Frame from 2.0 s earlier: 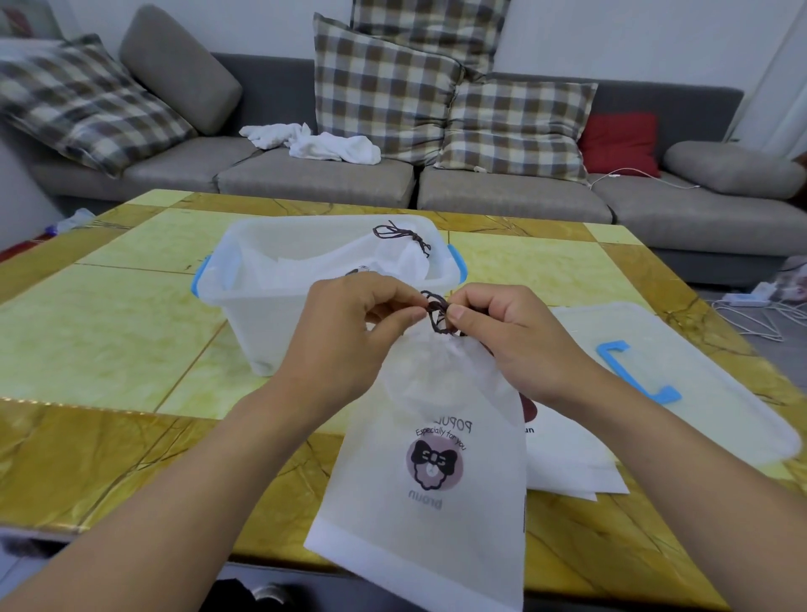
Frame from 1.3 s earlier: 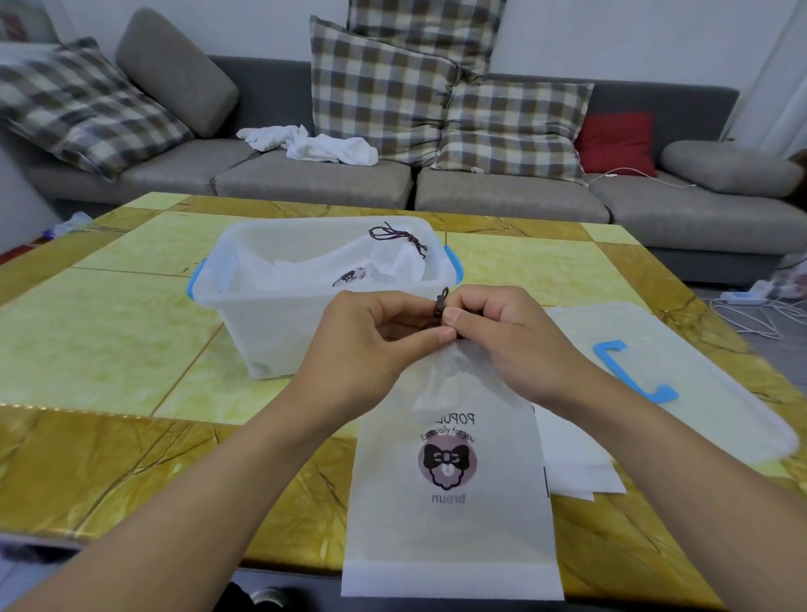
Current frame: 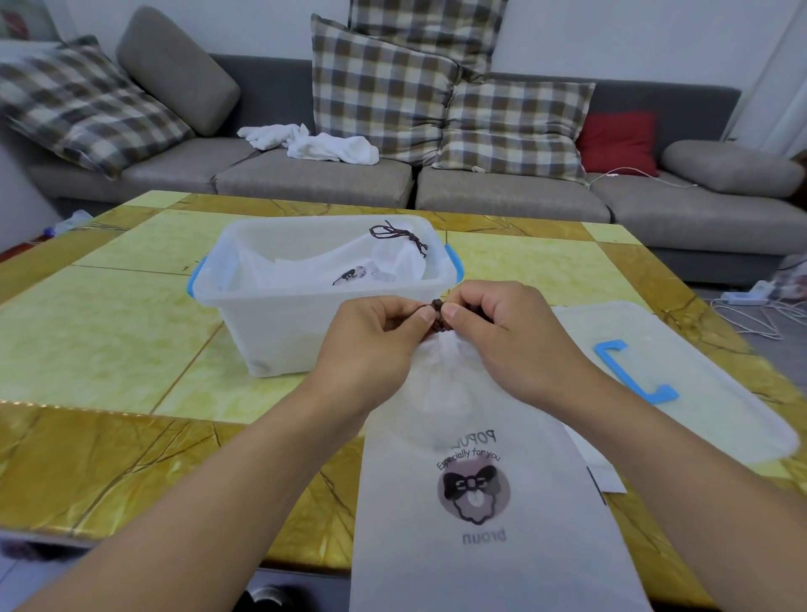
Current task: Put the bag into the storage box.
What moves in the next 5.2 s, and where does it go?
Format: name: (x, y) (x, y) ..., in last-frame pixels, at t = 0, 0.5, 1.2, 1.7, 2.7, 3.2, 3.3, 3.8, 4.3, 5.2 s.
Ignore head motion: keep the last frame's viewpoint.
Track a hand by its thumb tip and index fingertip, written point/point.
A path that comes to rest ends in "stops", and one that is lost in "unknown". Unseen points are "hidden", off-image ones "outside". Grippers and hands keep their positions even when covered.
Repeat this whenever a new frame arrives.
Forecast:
white drawstring bag with bear and bow print: (474, 486) (470, 464) (447, 455) (416, 459) (385, 206) (324, 254) stops
white drawstring bag with brown bear print: (593, 454) (593, 454) (593, 454) (593, 454) (593, 454) (593, 454) (593, 454) (593, 454) (521, 420) (431, 455)
left hand: (427, 310)/(448, 323) (444, 302)/(445, 333) (415, 329)/(414, 339) (377, 326)/(376, 336) (267, 197)/(290, 204) (300, 305)/(261, 231) (308, 314)/(288, 279) (308, 300)/(285, 302) (392, 318)/(401, 283) (406, 323)/(404, 339)
right hand: (448, 307)/(455, 334) (440, 307)/(445, 333) (451, 307)/(468, 335) (476, 331)/(472, 350) (488, 192)/(488, 171) (375, 259)/(387, 212) (345, 255)/(348, 182) (374, 212)/(386, 216) (500, 357)/(505, 325) (501, 330)/(514, 350)

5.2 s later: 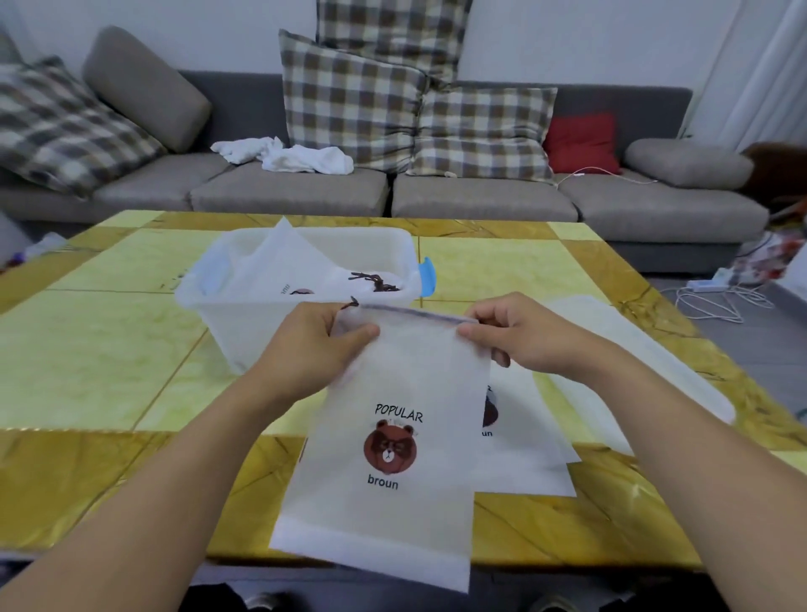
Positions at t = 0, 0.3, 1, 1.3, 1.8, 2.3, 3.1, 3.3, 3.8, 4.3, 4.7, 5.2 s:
white drawstring bag with brown bear print: (391, 444) (407, 438) (384, 399) (384, 389) (359, 390) (372, 379) (396, 396) (393, 410) (395, 415) (394, 402) (394, 403) (401, 403)
left hand: (372, 327)/(371, 342) (345, 298)/(342, 346) (282, 279)/(293, 277) (285, 263)/(293, 267) (225, 260)/(245, 274) (235, 286)/(224, 304) (342, 306)/(363, 291) (382, 307)/(383, 277) (371, 294)/(396, 301) (345, 302)/(368, 310) (384, 342)/(412, 316) (382, 307)/(407, 302)
right hand: (461, 329)/(473, 347) (460, 312)/(466, 336) (492, 291)/(483, 294) (490, 264)/(483, 276) (501, 290)/(489, 298) (484, 254)/(475, 237) (434, 289)/(416, 285) (380, 316)/(382, 293) (375, 319)/(365, 318) (428, 296)/(416, 278) (404, 302)/(383, 293) (408, 279)/(414, 260)

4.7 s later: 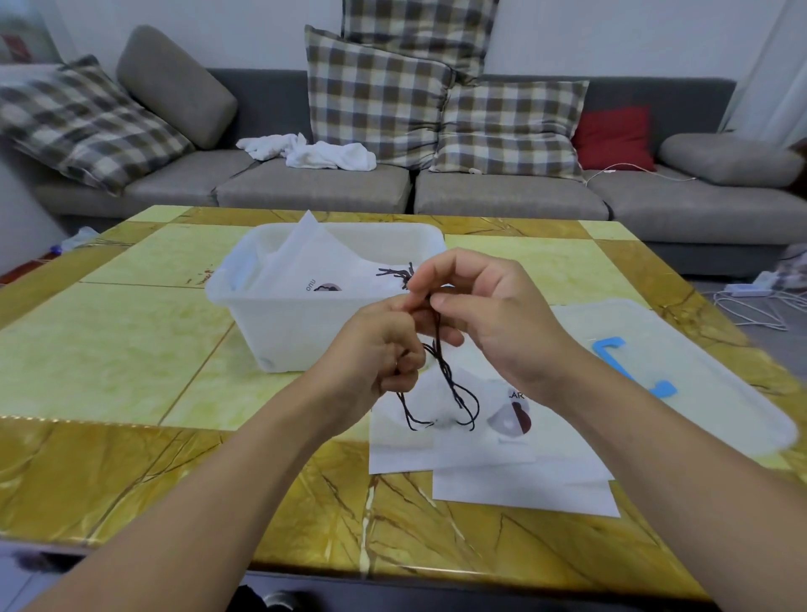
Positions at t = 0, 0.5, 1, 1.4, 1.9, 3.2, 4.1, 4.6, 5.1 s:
white drawstring bag with brown bear print: (436, 416) (439, 414) (439, 414) (441, 409) (440, 405) (414, 430) (480, 487) (483, 469) (480, 432)
left hand: (418, 346)/(447, 318) (413, 308)/(441, 304) (414, 311)/(439, 308) (405, 310)/(422, 307) (404, 297)/(422, 297) (414, 369)/(379, 371) (423, 333)/(445, 351) (426, 324)/(432, 365) (421, 320)/(440, 324)
right hand: (438, 303)/(417, 294) (442, 279)/(449, 259) (429, 354)/(426, 359) (438, 331)/(439, 354) (438, 344)/(431, 307) (451, 379)/(460, 381) (448, 327)/(476, 354) (433, 327)/(431, 331) (465, 297)/(464, 304)

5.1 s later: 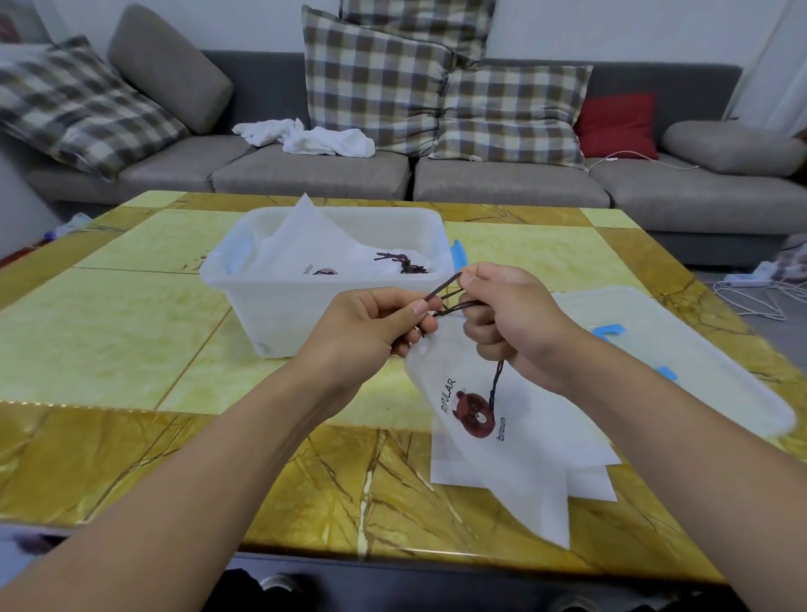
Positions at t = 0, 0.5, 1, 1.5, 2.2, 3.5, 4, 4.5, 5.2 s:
white drawstring bag with brown bear print: (479, 416) (469, 398) (504, 421) (463, 363) (468, 444) (455, 403) (428, 416) (449, 427) (457, 405)
left hand: (421, 303)/(440, 308) (404, 305)/(431, 304) (432, 305)/(452, 334) (393, 278)/(427, 299) (399, 259)/(436, 302) (422, 291)/(422, 288) (423, 291)/(417, 299) (420, 299)/(415, 311) (418, 300)/(422, 291)
right hand: (465, 281)/(464, 288) (462, 281)/(456, 297) (438, 295)/(424, 287) (446, 298)/(439, 305) (427, 305)/(430, 317) (439, 303)/(444, 318) (447, 332)/(429, 323) (435, 325)/(429, 320) (443, 330)/(441, 313)

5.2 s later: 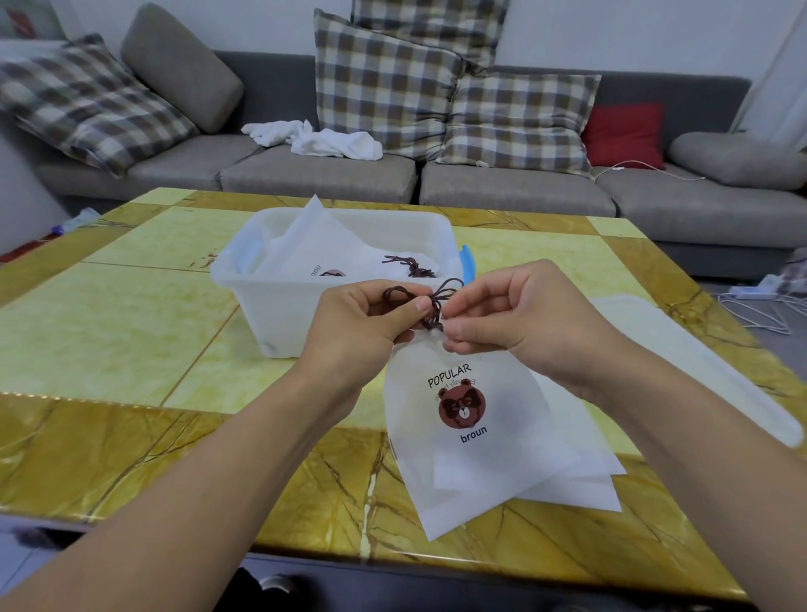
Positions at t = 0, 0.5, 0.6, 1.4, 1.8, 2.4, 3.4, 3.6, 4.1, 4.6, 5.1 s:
white drawstring bag with brown bear print: (464, 410) (445, 417) (440, 451) (484, 465) (461, 465) (472, 469) (455, 457) (408, 472) (449, 501) (411, 438) (452, 429)
left hand: (427, 303)/(431, 295) (437, 306)/(444, 296) (434, 307)/(442, 297) (438, 310)/(448, 299) (433, 310)/(443, 299) (433, 305)/(443, 310) (428, 300)/(436, 287) (434, 311)/(455, 298) (430, 306)/(449, 295) (426, 307)/(440, 295) (422, 311)/(436, 300)
right hand: (451, 334)/(450, 318) (430, 327)/(437, 313) (432, 328)/(431, 326) (465, 299)/(463, 322) (459, 338)/(439, 314) (449, 323)/(444, 309) (436, 322)/(448, 319) (434, 338)/(415, 320) (460, 309)/(446, 317) (450, 323)/(435, 317) (464, 306)/(459, 288)

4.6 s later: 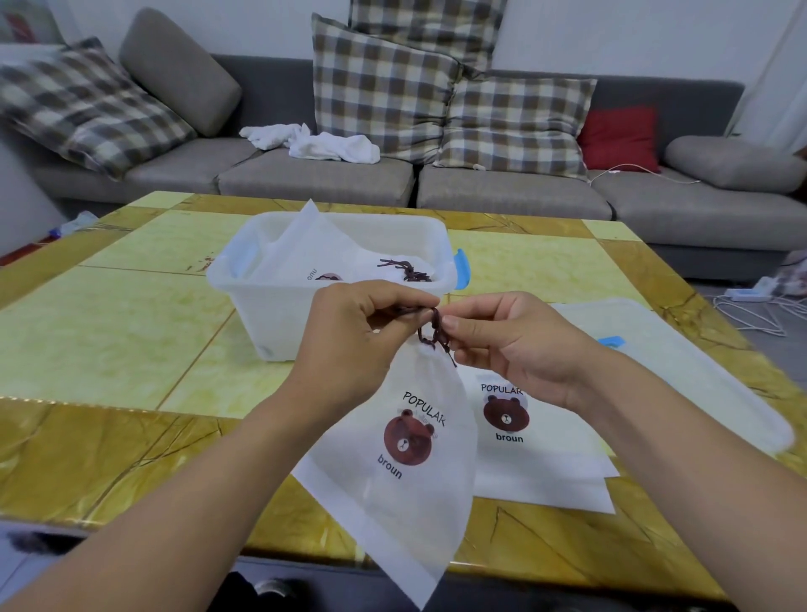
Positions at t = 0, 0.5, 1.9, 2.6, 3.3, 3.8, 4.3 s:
white drawstring bag with brown bear print: (406, 442) (447, 433) (439, 467) (404, 485) (433, 475) (428, 485) (450, 453)
left hand: (420, 312)/(435, 300) (417, 315)/(431, 305) (399, 311)/(407, 302) (413, 313)/(420, 319) (432, 316)/(430, 345) (390, 336)/(403, 329) (427, 314)/(421, 307)
right hand: (444, 328)/(429, 321) (458, 311)/(453, 293) (431, 307)/(425, 334) (428, 315)/(428, 338) (434, 314)/(432, 339) (432, 315)/(432, 340) (428, 314)/(425, 340)

